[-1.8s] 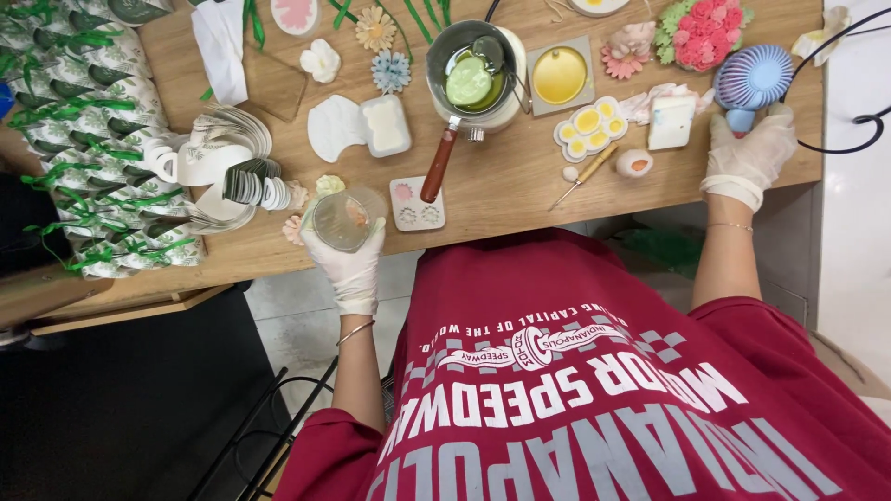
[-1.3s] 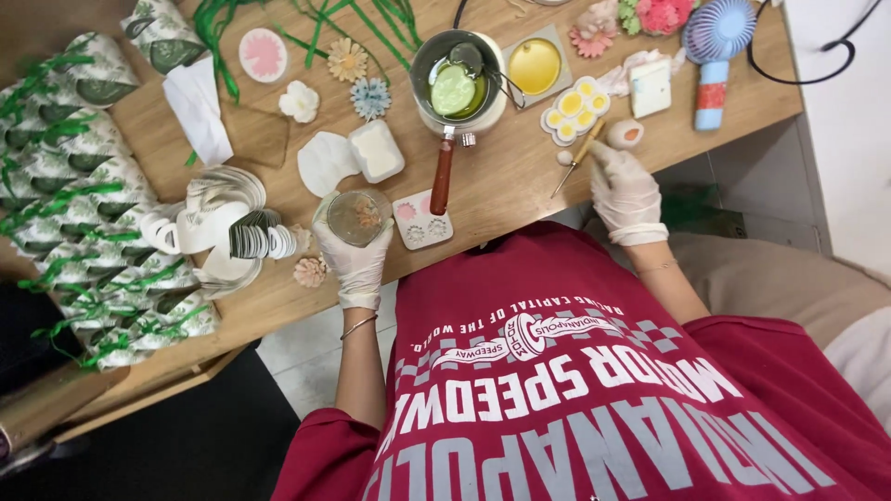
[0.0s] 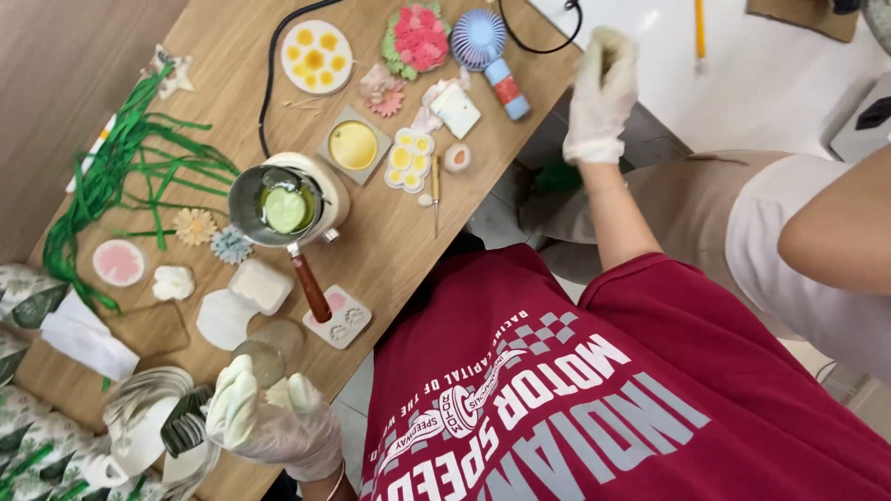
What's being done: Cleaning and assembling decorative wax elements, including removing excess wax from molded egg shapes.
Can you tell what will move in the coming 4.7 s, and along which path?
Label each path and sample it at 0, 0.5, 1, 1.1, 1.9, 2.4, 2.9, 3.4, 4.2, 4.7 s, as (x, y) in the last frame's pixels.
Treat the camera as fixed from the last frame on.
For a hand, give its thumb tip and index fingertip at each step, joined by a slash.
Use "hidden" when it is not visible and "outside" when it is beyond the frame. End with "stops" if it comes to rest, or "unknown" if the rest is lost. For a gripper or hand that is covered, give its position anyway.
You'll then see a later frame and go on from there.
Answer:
yellow-handled scraper with white tips: (700, 31) (750, 6) (682, 48) (578, 87) (433, 196) (452, 188) (457, 196) (439, 198) (437, 193) (436, 187)
left hand: (290, 371)/(240, 373) (440, 214)/(408, 174) (438, 194)/(410, 132) (437, 184)/(400, 133) (424, 200)/(372, 161) (418, 213)/(368, 174) (429, 194)/(371, 163) (417, 202)/(374, 178) (409, 203)/(376, 178) (407, 204)/(371, 176)
right hand: (594, 48)/(594, 43) (732, 21)/(747, 12) (678, 72)/(673, 66) (586, 99)/(590, 77) (446, 201)/(433, 184) (447, 192)/(466, 192) (452, 197)/(465, 185) (435, 196)/(429, 184) (427, 192)/(422, 185) (426, 192)/(423, 187)

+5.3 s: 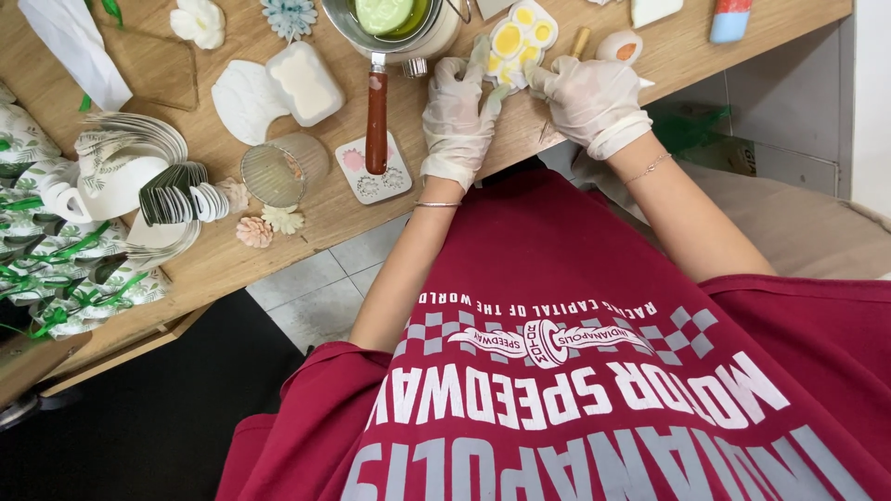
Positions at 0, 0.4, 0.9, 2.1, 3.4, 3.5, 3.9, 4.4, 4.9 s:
yellow-handled scraper with white tips: (564, 84) (568, 86) (570, 94) (570, 95) outside (549, 42) (539, 104) (531, 107) (529, 104)
left hand: (503, 92)/(483, 38) (505, 92)/(483, 48) (507, 90)/(486, 44) (502, 75)/(485, 39) (501, 74)/(483, 37) (494, 84)/(476, 55) (489, 73)/(472, 52) (492, 58)/(469, 52) (505, 58)/(485, 55)
right hand: (540, 89)/(533, 75) (540, 93)/(525, 77) (547, 91)/(538, 74) (541, 92)/(532, 74) (575, 7)/outside (558, 46)/(541, 17) (539, 104)/(530, 74) (526, 108)/(518, 78) (528, 106)/(520, 77)

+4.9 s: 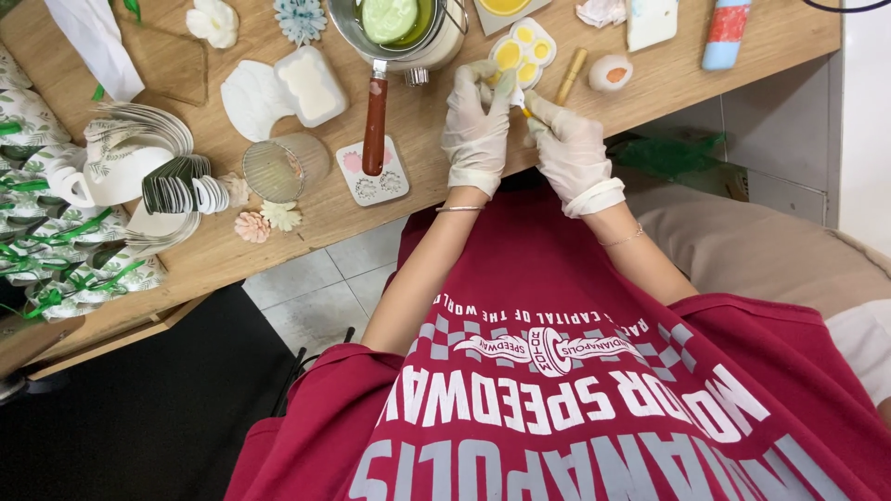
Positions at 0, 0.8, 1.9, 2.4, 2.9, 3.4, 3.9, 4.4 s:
yellow-handled scraper with white tips: (535, 120) outside (544, 113) (537, 118) (539, 112) (552, 107) (565, 101) (565, 109)
left hand: (514, 75)/(495, 71) (516, 15)/outside (502, 109)/(466, 62) (499, 89)/(480, 55) (512, 67)/(484, 56) (513, 37)/(504, 27) (514, 113)/(461, 53) (511, 109)/(477, 56)
right hand: (534, 122)/(527, 93) (570, 3)/outside (545, 115)/(543, 87) (531, 121)/(526, 92) (541, 115)/(533, 89) (568, 17)/(569, 15) (572, 108)/(556, 82) (573, 112)/(552, 89)

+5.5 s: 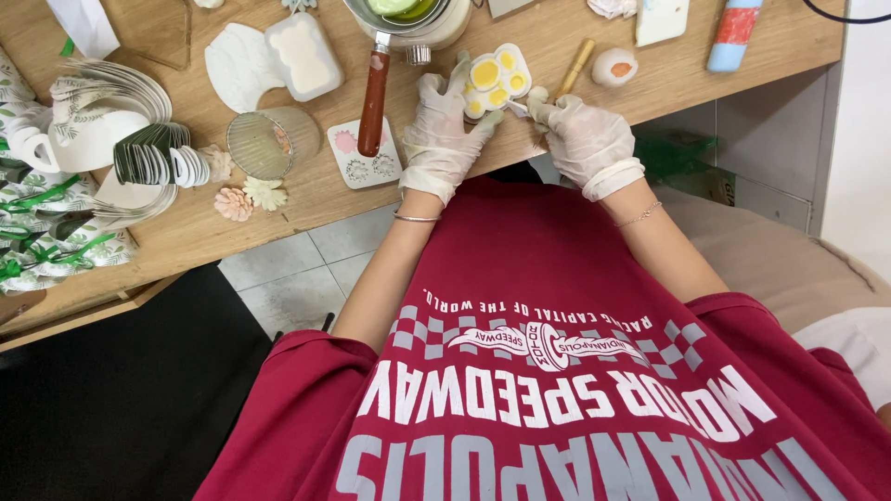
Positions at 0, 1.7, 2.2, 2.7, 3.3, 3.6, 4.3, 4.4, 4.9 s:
white silicone mold with yellow egg shapes: (494, 81) (496, 76) (470, 79) (482, 79) (496, 78) (495, 79) (522, 86) (522, 86) (499, 82)
yellow-handled scraper with white tips: (551, 124) (538, 132) (567, 14) (598, 46) (583, 133) (578, 147) (588, 142) (590, 141) (576, 97)
left hand: (499, 121)/(463, 55) (507, 94)/(463, 55) (532, 9)/(520, 16) unknown
right hand: (548, 125)/(537, 114) (533, 137)/(519, 116) (578, 42)/(560, 25) (595, 57)/(603, 41) (577, 137)/(583, 107) (568, 152)/(573, 121) (578, 146)/(586, 119) (581, 145)/(589, 117) (576, 103)/(571, 78)

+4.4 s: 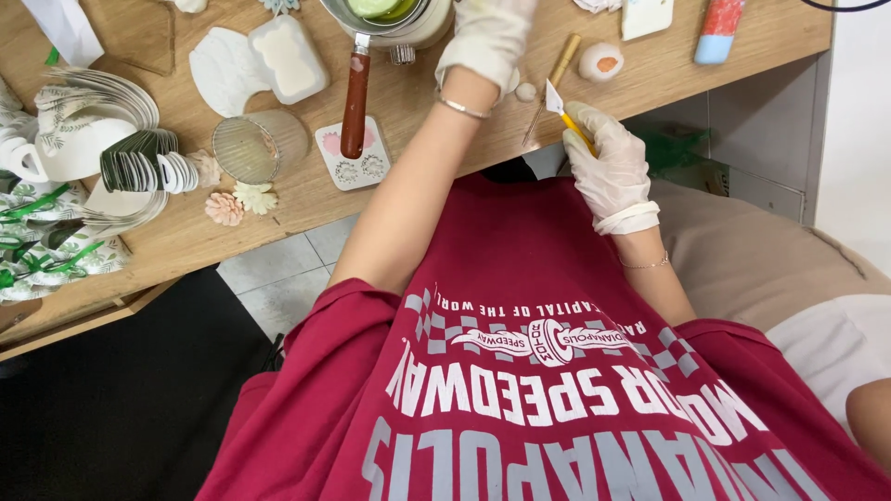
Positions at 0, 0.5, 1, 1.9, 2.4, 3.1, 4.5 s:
white silicone mold with yellow egg shapes: (510, 79) (484, 76) (448, 108) (449, 105) (449, 104) (454, 103) (442, 101)
yellow-handled scraper with white tips: (576, 131) (560, 87) (534, 94) (484, 45) (486, 39) (518, 61) hidden
left hand: outside/(519, 13) (502, 106)/(475, 33) (425, 125)/(445, 65) (477, 135)/(419, 66) (475, 128)/(422, 66) (478, 129)/(423, 66) (449, 117)/(429, 93)
right hand: (568, 136)/(574, 108) (561, 93)/(555, 69) (523, 102)/(504, 90) (468, 81)/(488, 70) (468, 83)/(489, 73) (498, 92)/(497, 99) (558, 22)/(540, 15)

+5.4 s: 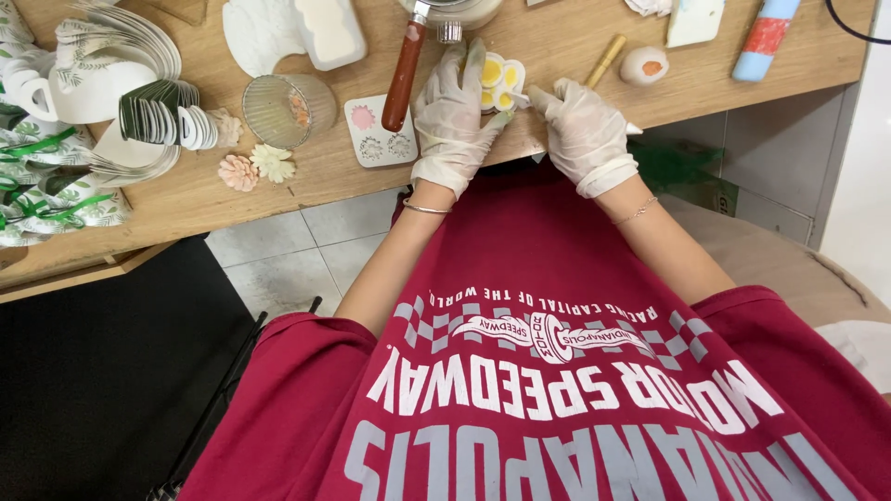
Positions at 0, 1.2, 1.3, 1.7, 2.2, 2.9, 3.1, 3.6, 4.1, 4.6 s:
yellow-handled scraper with white tips: (560, 111) (550, 116) (551, 116) (549, 114) (565, 94) (588, 65) (587, 68) (585, 72) (588, 68) hidden
left hand: (510, 116)/(476, 38) (501, 115)/(478, 42) (498, 114)/(477, 42) (490, 97)/(475, 43) (471, 53)/(475, 66) (513, 116)/(467, 36) (510, 108)/(470, 42) (509, 107)/(471, 44) (512, 119)/(493, 44) (503, 123)/(455, 45)
right hand: (551, 109)/(527, 91) (538, 117)/(518, 101) (536, 117)/(518, 110) (525, 117)/(514, 105) (606, 2)/(607, 6) (569, 73)/(551, 65) (568, 77)/(553, 74) (568, 79)/(548, 78) (564, 77)/(554, 72) outside/(615, 6)

